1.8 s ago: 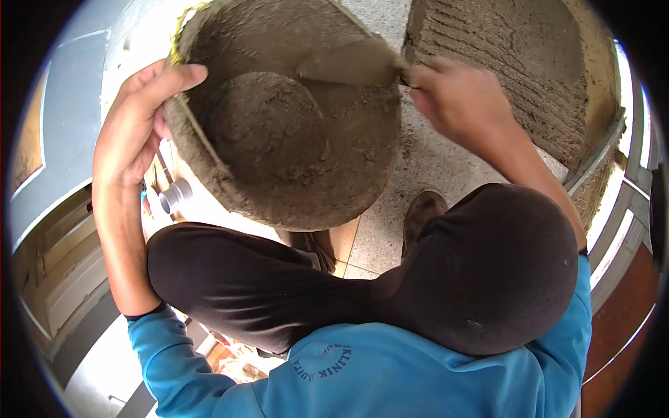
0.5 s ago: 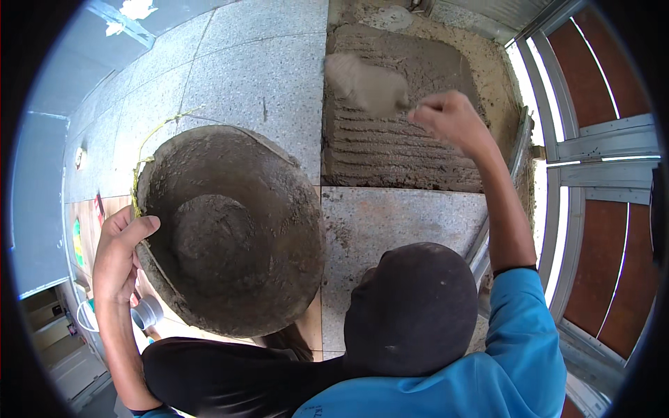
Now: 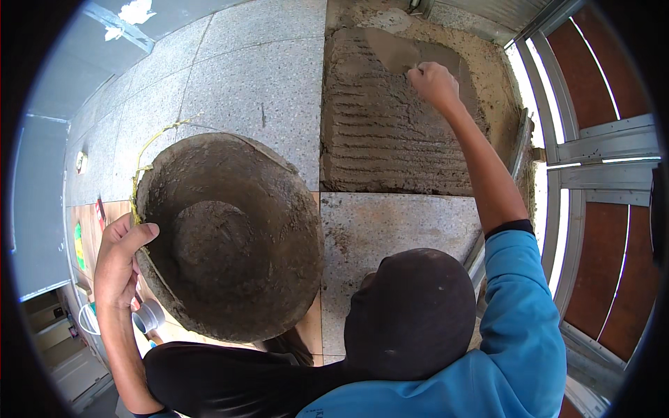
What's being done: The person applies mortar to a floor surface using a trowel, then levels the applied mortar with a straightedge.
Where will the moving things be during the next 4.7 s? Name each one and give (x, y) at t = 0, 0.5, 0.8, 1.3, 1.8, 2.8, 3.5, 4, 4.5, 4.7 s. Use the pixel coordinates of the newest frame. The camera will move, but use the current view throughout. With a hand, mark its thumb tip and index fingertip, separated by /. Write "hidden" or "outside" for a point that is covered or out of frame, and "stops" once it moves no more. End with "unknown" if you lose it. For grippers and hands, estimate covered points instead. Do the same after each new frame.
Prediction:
mortar bucket: (227, 238) (224, 238) (224, 236) (224, 249) (225, 262) (227, 232) (220, 227) (219, 231) (222, 234) (222, 235)
trowel with wooden handle: (397, 54) (367, 62) (370, 101) (258, 181) (257, 262) (373, 31) (372, 50) (371, 45) (371, 121) (374, 156)
left hand: (151, 226)/(147, 234) (143, 228)/(138, 235) (141, 223)/(145, 216) (148, 209)/(148, 215) (160, 201)/(159, 210) (150, 222)/(149, 227) (140, 221)/(146, 211) (138, 218)/(144, 206) (140, 215)/(147, 205) (142, 211)/(149, 202)
right hand: (414, 72)/(420, 76) (383, 70)/(392, 80) (397, 99)/(409, 106) (306, 174)/(308, 166) (288, 252)/(296, 241) (397, 50)/(403, 47) (390, 53)/(397, 52) (387, 48)/(395, 57) (400, 121)/(412, 127) (408, 159)/(420, 160)

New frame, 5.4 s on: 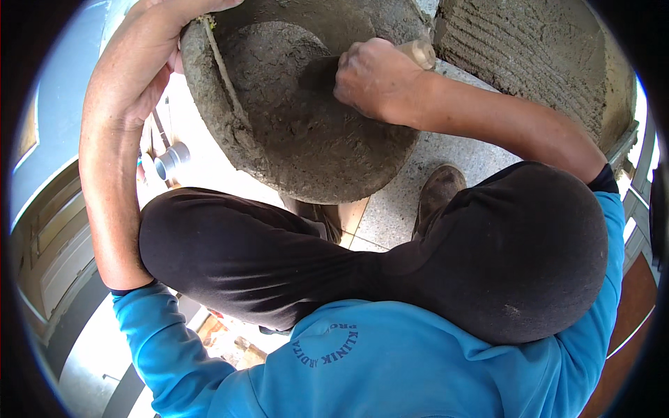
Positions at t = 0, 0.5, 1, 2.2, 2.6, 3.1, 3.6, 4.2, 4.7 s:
mortar bucket: (303, 89) (311, 56) (305, 56) (299, 52) (298, 52) (339, 65) (329, 92) (309, 80) (310, 60)
trowel with wooden handle: (326, 73) (328, 120) (505, 27) (497, 13) (520, 2) (332, 8) (330, 64) (319, 108) (549, 53)
left hand: outside (217, 1)/(223, 7) (195, 9)/(209, 5) (180, 17)/(198, 10) (178, 17)/(189, 12) outside (270, 5)/(262, 20) (225, 7)/(231, 3) (192, 15)/(194, 15)
right hand: (358, 85)/(363, 85) (378, 120)/(395, 113) (537, 80)/(541, 85) (534, 34)/(545, 44) (545, 40)/(547, 52) (374, 33)/(381, 35) (383, 85)/(387, 80) (362, 111)/(379, 105) (562, 108)/(562, 115)

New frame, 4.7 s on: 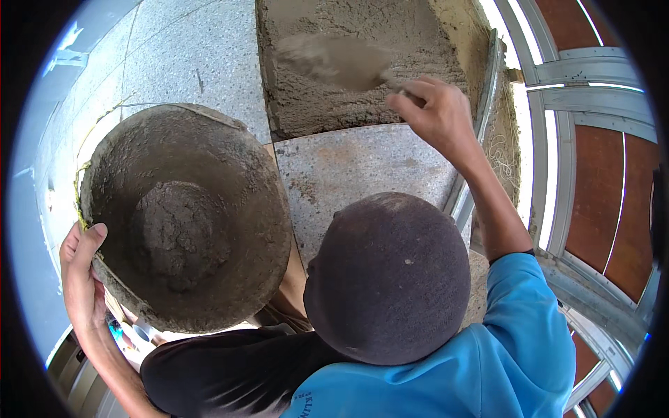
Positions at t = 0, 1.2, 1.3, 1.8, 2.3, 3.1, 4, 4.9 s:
mortar bucket: (185, 218) (198, 240) (199, 237) (183, 219) (184, 219) (182, 220) (180, 219) (178, 216)
trowel with wooden handle: (355, 65) (219, 231) (220, 235) (251, 191) (393, 79) (401, 94) (440, 93) (452, 95)
left hand: (97, 225)/(98, 224) (113, 211)/(118, 205) (115, 211)/(118, 203) (98, 222)/(103, 207) (94, 226)/(99, 214) (90, 225)/(97, 210) stops
right hand: (395, 103)/(403, 106) (248, 215)/(247, 201) (246, 220)/(251, 203) (307, 187)/(328, 186) (424, 99)/(433, 93) (398, 125)/(403, 129) (441, 122)/(443, 129) (465, 125)/(465, 137)

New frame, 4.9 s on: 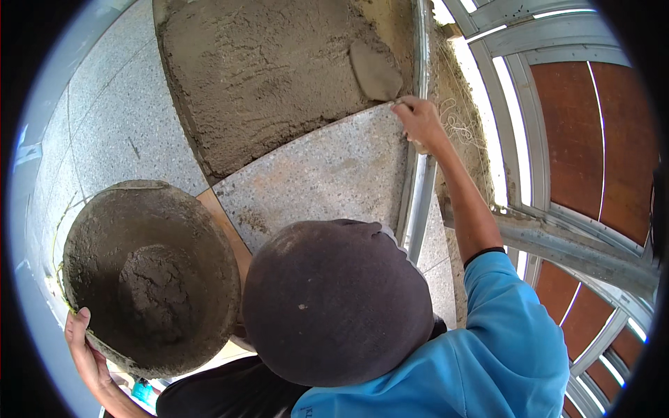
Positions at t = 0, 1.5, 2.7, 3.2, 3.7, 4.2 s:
mortar bucket: (152, 279) (150, 279) (156, 317) (189, 372) (196, 379) hidden
trowel with wooden handle: (378, 75) (381, 28) hidden hidden hidden hidden
left hand: (80, 312)/(82, 299) (81, 313)/(81, 297) (124, 368)/(123, 355) (198, 413)/(199, 405) outside (72, 199)/(67, 193)
right hand: (402, 103)/(406, 114) (386, 50)/(394, 57) (137, 299)/(136, 294) (213, 137)/(203, 123) (297, 56)/(297, 43) (252, 113)/(254, 103)

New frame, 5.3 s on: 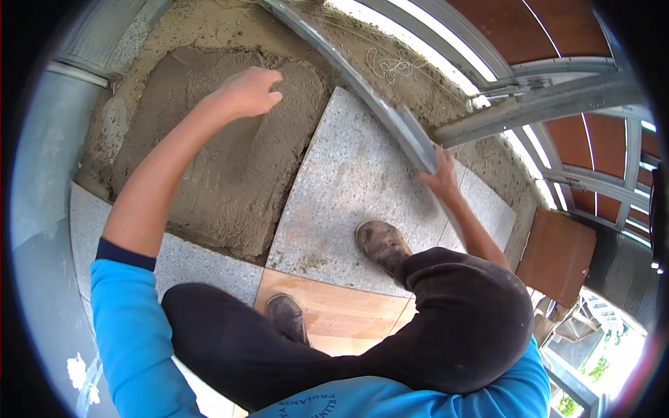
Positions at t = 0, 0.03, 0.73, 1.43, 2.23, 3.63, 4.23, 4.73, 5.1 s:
long metal straightedge: (408, 134) (411, 134) (314, 168) (334, 193) (430, 149) (441, 184) (267, 288) (248, 315) (256, 323)
left hand: (275, 96)/(273, 78) (281, 97)/(281, 77) (201, 110)/(193, 67) (166, 156)/(162, 137) (268, 72)/(260, 43) (273, 106)/(277, 63) (191, 193)/(186, 186) (186, 227)/(190, 206) (182, 228)/(187, 201)
right hand: (418, 176)/(436, 145) (421, 174)/(439, 143) (406, 202)/(400, 151) (517, 266)/(517, 266) (394, 411)/(399, 399) (498, 289)/(512, 277) (362, 249)/(363, 233) (339, 278)/(343, 260) (333, 282)/(338, 264)

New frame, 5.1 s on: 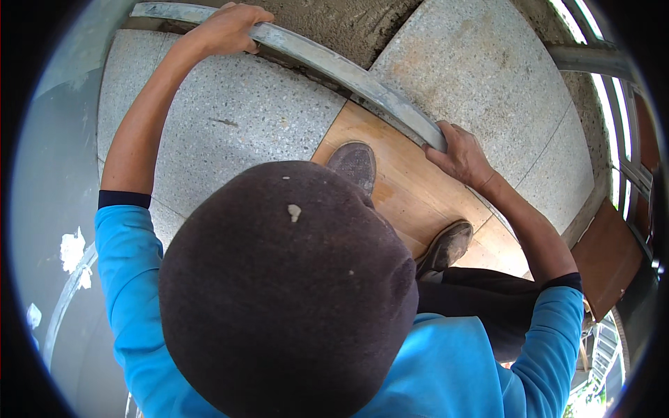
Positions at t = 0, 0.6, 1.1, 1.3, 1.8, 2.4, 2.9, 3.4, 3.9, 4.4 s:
long metal straightedge: (361, 80) (357, 87) (375, 97) (379, 100) (359, 83) (359, 72) (387, 85) (395, 86) (399, 79) (405, 75)
left hand: (246, 43)/(264, 14) (254, 56)/(270, 26) (297, 65)/(313, 42) (301, 68)/(313, 46) (319, 76)/(319, 59) (324, 70)/(327, 52) (360, 89)/(368, 68) (372, 84)/(377, 70) (372, 80)/(375, 63) (381, 75)/(381, 60)
right hand: (429, 148)/(438, 130) (429, 153)/(434, 130) (436, 158)/(448, 140) (446, 164)/(457, 146) (451, 165)/(462, 152) unknown

